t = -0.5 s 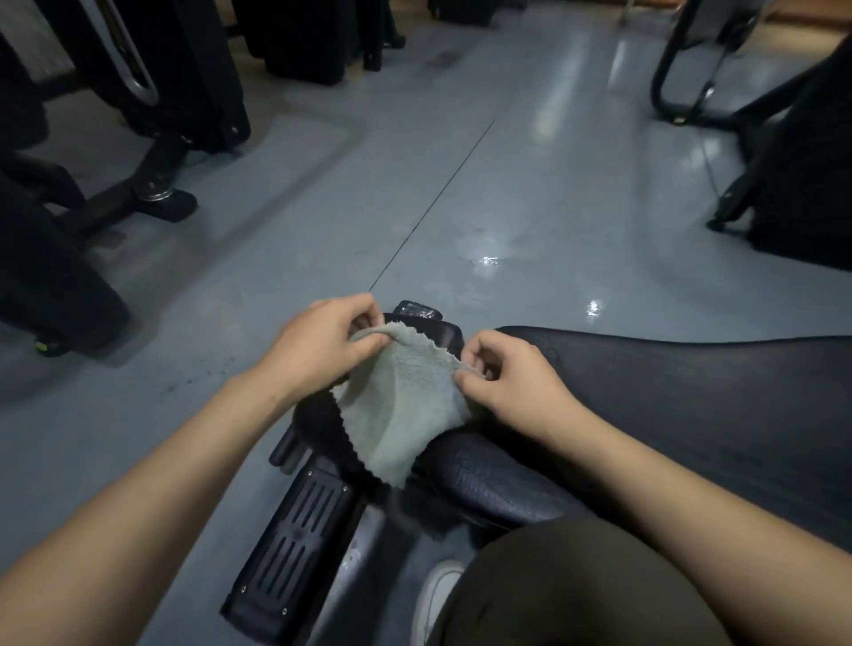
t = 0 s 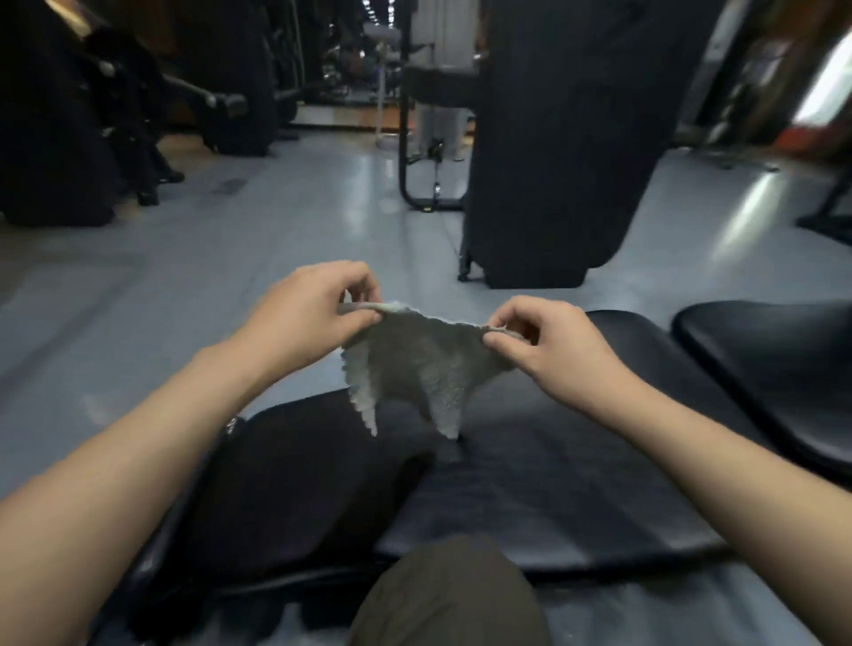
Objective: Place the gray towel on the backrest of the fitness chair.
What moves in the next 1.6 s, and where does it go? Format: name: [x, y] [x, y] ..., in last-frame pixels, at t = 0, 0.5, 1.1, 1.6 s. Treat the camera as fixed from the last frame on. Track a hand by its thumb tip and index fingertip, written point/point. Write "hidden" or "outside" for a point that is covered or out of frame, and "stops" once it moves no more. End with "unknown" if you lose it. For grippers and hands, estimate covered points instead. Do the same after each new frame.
gray towel: [423, 362] outside outside outside
left hand: [378, 315]/[371, 309] [800, 238]/[803, 228] outside outside
right hand: [484, 338]/[489, 342] outside outside unknown

